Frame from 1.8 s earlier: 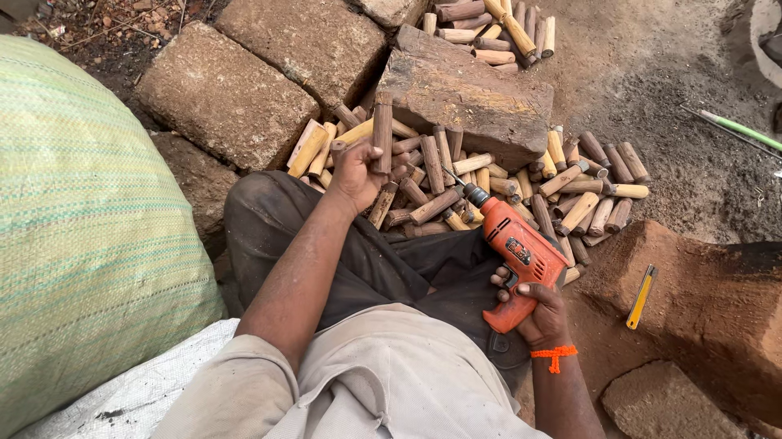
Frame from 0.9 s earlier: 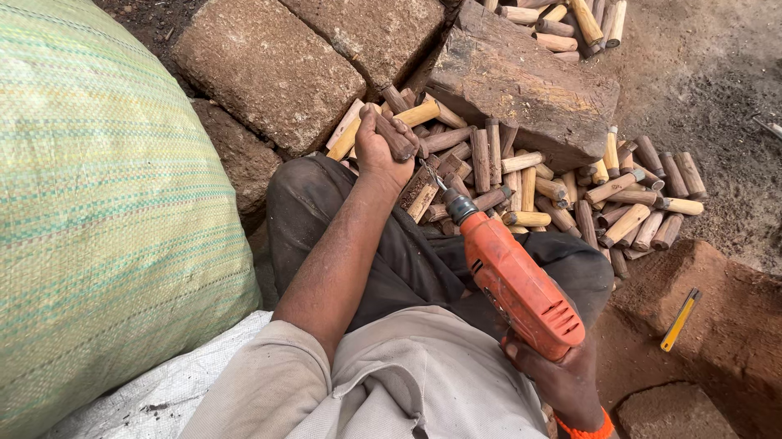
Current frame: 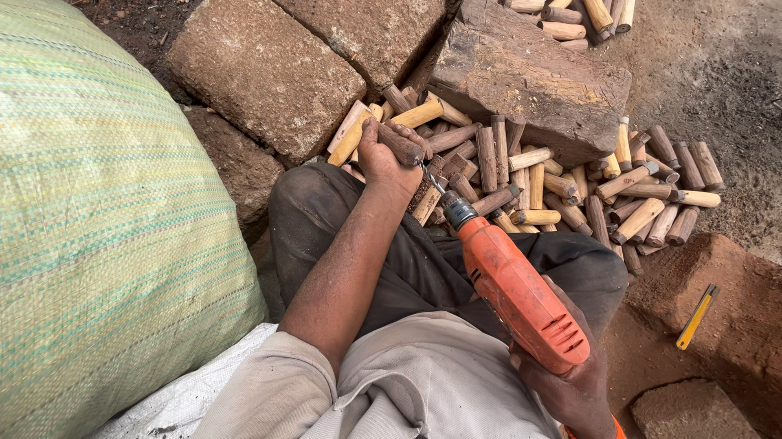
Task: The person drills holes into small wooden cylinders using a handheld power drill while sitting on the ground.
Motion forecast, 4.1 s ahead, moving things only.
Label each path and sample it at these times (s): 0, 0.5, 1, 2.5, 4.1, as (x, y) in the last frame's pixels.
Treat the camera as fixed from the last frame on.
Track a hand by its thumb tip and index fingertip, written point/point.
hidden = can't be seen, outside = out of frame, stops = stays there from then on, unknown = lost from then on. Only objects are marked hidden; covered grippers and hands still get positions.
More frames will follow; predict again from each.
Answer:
orange power drill: (516, 290) (517, 288) (512, 286) (484, 282) (473, 283)
dark brown wooden cylinder: (396, 141) (395, 141) (395, 140) (404, 127) (405, 123)
left hand: (366, 122)/(389, 124) (368, 118)/(388, 125) (374, 114)/(390, 121) (395, 100)/(402, 108) (409, 107)/(413, 115)
right hand: (515, 360)/(542, 292) (517, 354)/(532, 306) (511, 349)/(529, 298) (489, 333)/(518, 281) (476, 328)/(510, 273)

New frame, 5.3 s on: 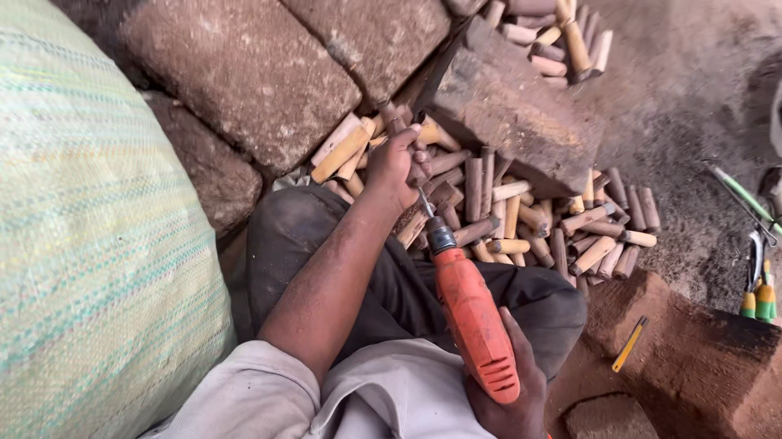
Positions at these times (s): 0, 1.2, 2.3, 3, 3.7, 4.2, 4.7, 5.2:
orange power drill: (472, 315) (476, 310) (471, 311) (478, 300) (476, 308) (476, 300) (472, 293) (478, 295)
left hand: (415, 132)/(412, 145) (417, 134)/(417, 141) (434, 139)/(428, 141) (428, 138)/(425, 143) (433, 135)/(428, 141) (435, 137)/(429, 138) (431, 138)/(423, 139) (427, 131)/(423, 138)
right hand: (482, 355)/(497, 321) (471, 360)/(511, 308) (472, 345)/(504, 310) (472, 347)/(509, 299) (468, 356)/(507, 308) (477, 339)/(505, 300) (469, 330)/(497, 289) (472, 341)/(508, 292)

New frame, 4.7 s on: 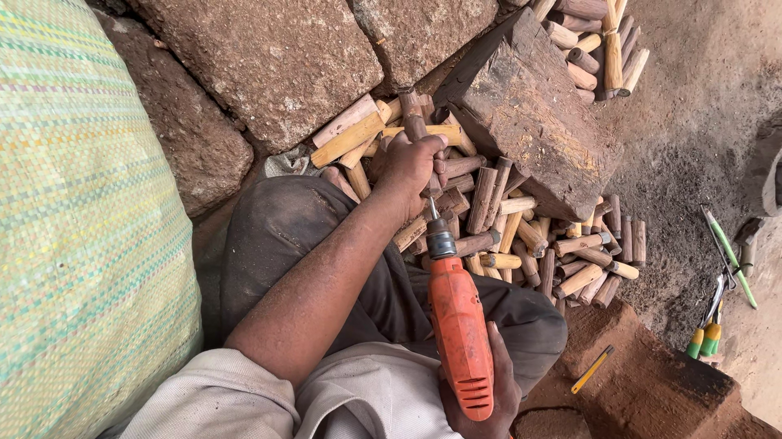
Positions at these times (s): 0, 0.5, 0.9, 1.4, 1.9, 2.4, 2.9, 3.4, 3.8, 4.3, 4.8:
orange power drill: (458, 324) (463, 325) (468, 336) (469, 343) (484, 331) (475, 327) (476, 329) (484, 322) (484, 328) (480, 322) (490, 319)
dark brown wooden cylinder: (420, 140) (422, 141) (418, 159) (420, 157) (473, 183) (464, 176) stops
left hand: (443, 141)/(431, 138) (440, 133)/(433, 138) (436, 131)/(437, 137) (441, 141)/(440, 149) (497, 170)/(493, 180) (488, 164)/(483, 173) (486, 164)/(482, 171) (489, 163)/(484, 169) (484, 161)/(478, 164) (486, 164)/(478, 169) (490, 162)/(483, 171)
right hand: (448, 362)/(488, 327) (448, 373)/(496, 329) (451, 390)/(495, 346) (447, 401)/(497, 349) (459, 386)/(501, 357) (516, 345)/(525, 358) (494, 369)/(497, 338) (485, 363)/(511, 329) (469, 386)/(513, 338) (480, 365)/(506, 329) (475, 356)/(519, 322)

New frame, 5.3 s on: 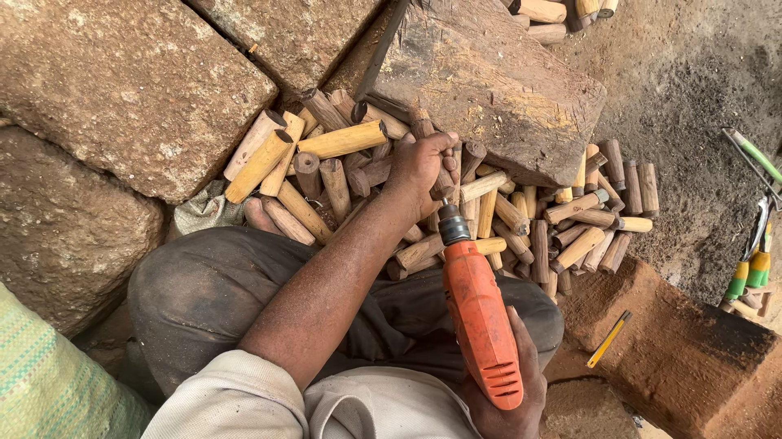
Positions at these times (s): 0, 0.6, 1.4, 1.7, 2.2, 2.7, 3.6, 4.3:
orange power drill: (479, 312) (476, 311) (472, 307) (478, 309) (476, 298) (482, 330) (510, 333) (516, 345)
dark brown wooden cylinder: (431, 154) (434, 153) (431, 154) (431, 152) (433, 149) (446, 169) (384, 310) (364, 296)
left hand: (454, 135)/(446, 144) (453, 134)/(445, 141) (452, 133)/(445, 144) (452, 133)/(444, 145) (455, 133)/(445, 144) (469, 146)/(466, 152) (383, 305)/(394, 291) (354, 297)/(355, 274)
right hand: (486, 358)/(507, 318) (460, 366)/(509, 312) (462, 365)/(509, 315) (464, 357)/(511, 307) (467, 351)/(511, 299) (468, 395)/(511, 339) (503, 371)/(499, 329) (507, 374)/(502, 338)

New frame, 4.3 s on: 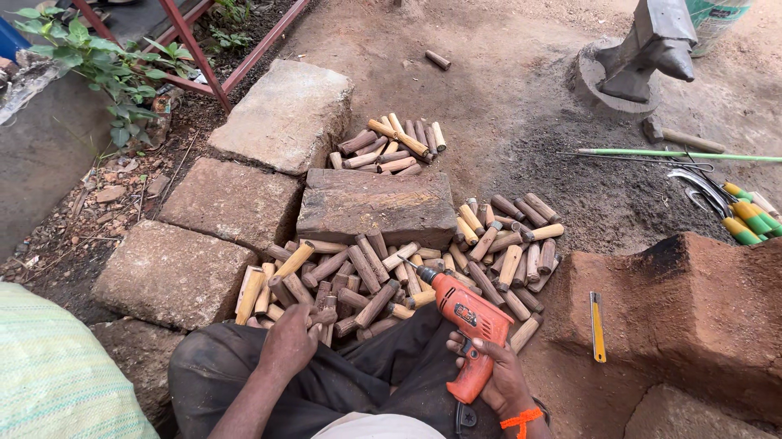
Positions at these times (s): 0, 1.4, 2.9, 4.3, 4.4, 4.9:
orange power drill: (472, 315) (466, 310) (480, 305) (486, 288) (492, 305) (479, 296)
dark brown wooden cylinder: (318, 317) (351, 170) stops
left hand: (318, 326)/(310, 309) (393, 380)/(384, 343) outside (480, 400)/(492, 386) (479, 391)/(490, 378) (227, 241)/(219, 219)
right hand: (475, 340)/(466, 320) (473, 333)/(459, 318) (490, 329)/(476, 317) (473, 320)/(456, 306) (480, 323)/(464, 307) (495, 323)/(478, 304)

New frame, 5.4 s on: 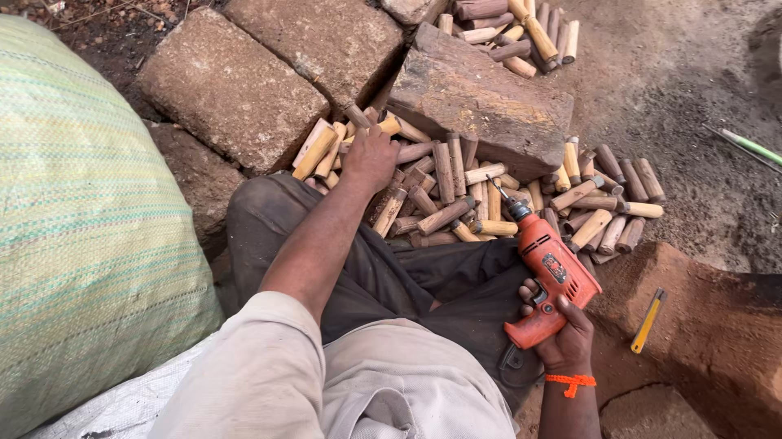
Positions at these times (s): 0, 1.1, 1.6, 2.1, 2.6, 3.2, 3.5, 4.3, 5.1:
orange power drill: (552, 266) (548, 267) (529, 296) (529, 290) (526, 288) (535, 310) (533, 307) (526, 307) (538, 276)
dark brown wooden cylinder: hidden (385, 143) (417, 158) (421, 156) (419, 157) (419, 214) (418, 224) (415, 220) (342, 148)
left hand: (382, 162)/(386, 151) (383, 139)/(377, 131) (405, 150)/(417, 125) (421, 163)/(425, 135) (424, 171)/(426, 132) (384, 218)/(418, 206) (382, 227)/(413, 220) (379, 230)/(412, 215) (337, 127)/(358, 120)
right hand: (562, 297)/(544, 272) (552, 303)/(543, 273) (537, 352)/(516, 300) (535, 344)/(514, 297) (533, 340)/(515, 295) (550, 361)/(526, 314) (552, 359)/(525, 310) (546, 360)/(522, 310) (547, 297)/(536, 267)

